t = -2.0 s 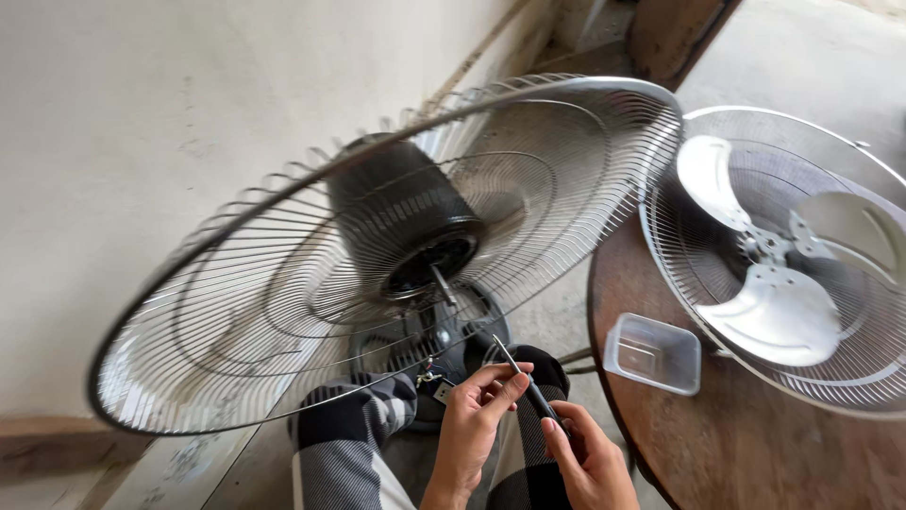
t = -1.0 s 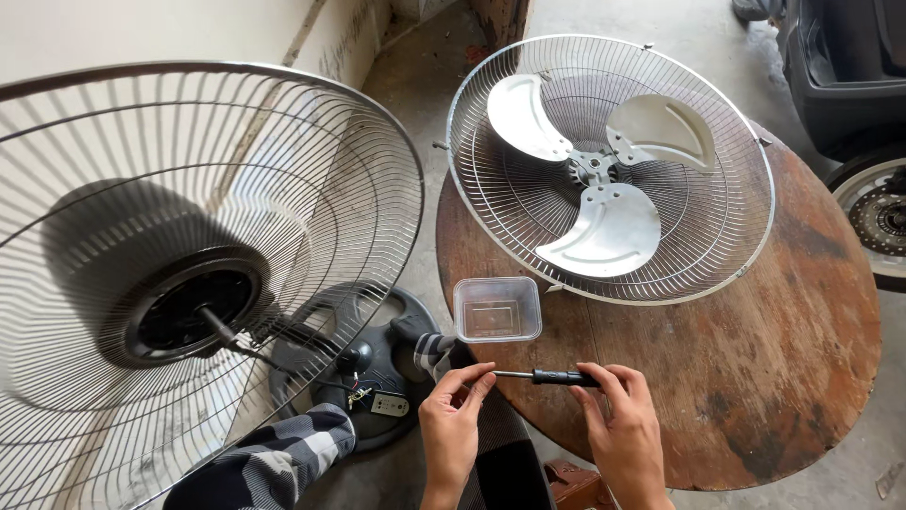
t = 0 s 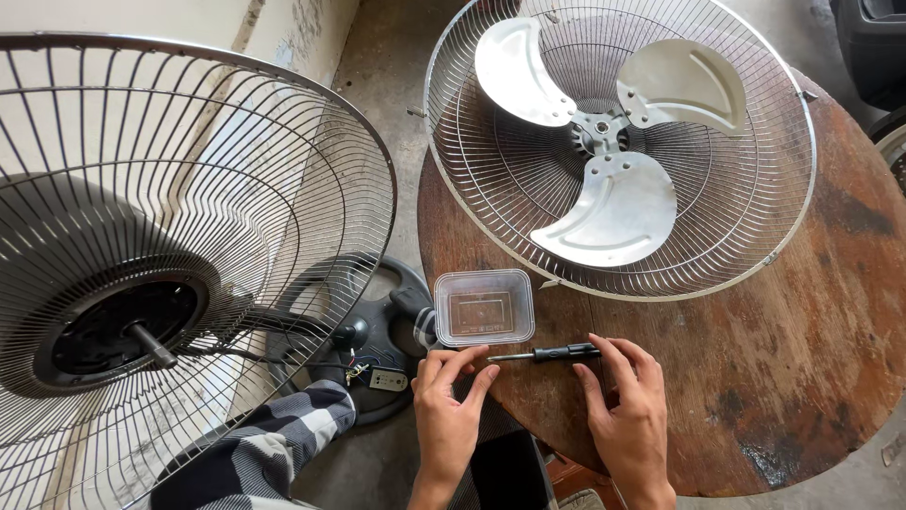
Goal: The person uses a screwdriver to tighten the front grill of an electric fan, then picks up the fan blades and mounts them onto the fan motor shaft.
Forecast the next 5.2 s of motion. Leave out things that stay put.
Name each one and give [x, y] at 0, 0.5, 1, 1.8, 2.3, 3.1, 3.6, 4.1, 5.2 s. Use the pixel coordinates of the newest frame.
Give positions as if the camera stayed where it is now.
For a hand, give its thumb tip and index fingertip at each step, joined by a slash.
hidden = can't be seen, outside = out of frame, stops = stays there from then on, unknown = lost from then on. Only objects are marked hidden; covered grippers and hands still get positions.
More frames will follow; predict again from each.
three-blade metal fan propeller: [600, 129] [600, 129] [600, 129] [594, 135] [596, 124] [593, 120] [604, 82] [606, 38] [577, 138]
left hand: [498, 372]/[486, 351] [469, 359]/[460, 359] [557, 237]/[544, 220] [606, 246]/[573, 188] [606, 228]/[589, 200] [580, 215]/[568, 192] [584, 173]/[571, 151] [590, 149]/[576, 128] [556, 316]/[540, 263]
right hand: [580, 370]/[596, 337] [590, 364]/[604, 333] [641, 264]/[660, 227] [638, 251]/[672, 207] [669, 214]/[664, 193] [658, 230]/[638, 237] [674, 238]/[662, 244] [671, 229]/[659, 233] [546, 407]/[556, 376]

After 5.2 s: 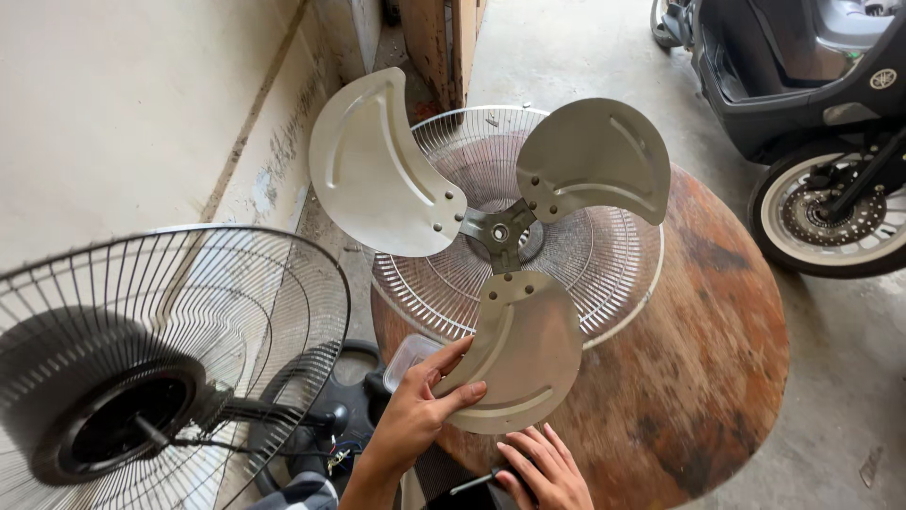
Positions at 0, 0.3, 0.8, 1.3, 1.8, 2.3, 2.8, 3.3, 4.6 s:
black-handled screwdriver: [481, 480] [491, 449] [508, 394] [501, 393] [507, 390] [513, 394] [510, 397] [502, 392] [461, 418]
three-blade metal fan propeller: [500, 232] [479, 275] [380, 370] [361, 406] [349, 403] [370, 408] [374, 406] [369, 410] [340, 476]
left hand: [485, 386]/[475, 340] [456, 453]/[451, 391] outside/[359, 491] outside outside outside outside outside outside
right hand: [503, 466]/[508, 437] [514, 470]/[514, 446] [520, 445]/[520, 423] [513, 430]/[505, 410] [510, 418]/[504, 396] [511, 434]/[510, 412] [506, 439]/[508, 416] [497, 432]/[500, 398] outside/[353, 505]

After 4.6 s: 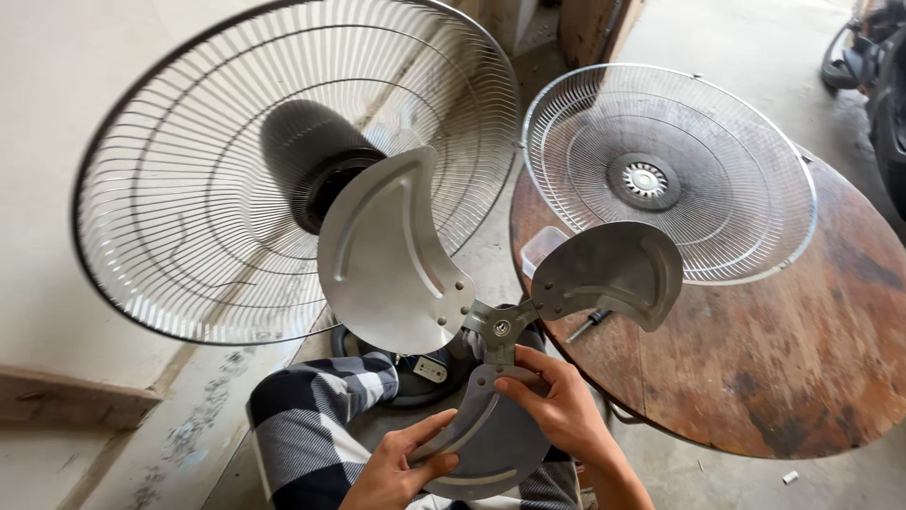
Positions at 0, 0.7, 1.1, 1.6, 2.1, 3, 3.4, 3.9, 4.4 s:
three-blade metal fan propeller: [501, 327] [446, 346] [414, 308] [387, 248] [378, 244] [381, 248] [378, 247] [376, 245] [374, 235]
left hand: [457, 458]/[460, 416] [379, 415]/[383, 399] [386, 349]/[387, 330] [370, 266]/[368, 253] [365, 254]/[357, 234] [370, 252]/[365, 227] [373, 252]/[362, 221] [364, 241]/[367, 222] [366, 234]/[363, 215]
right hand: [501, 383]/[503, 354] [458, 395]/[458, 360] [428, 339]/[423, 321] [399, 274]/[393, 260] [391, 269]/[388, 259] [390, 267]/[385, 265] [390, 249]/[390, 250] [389, 252]/[386, 261] [387, 250]/[376, 255]

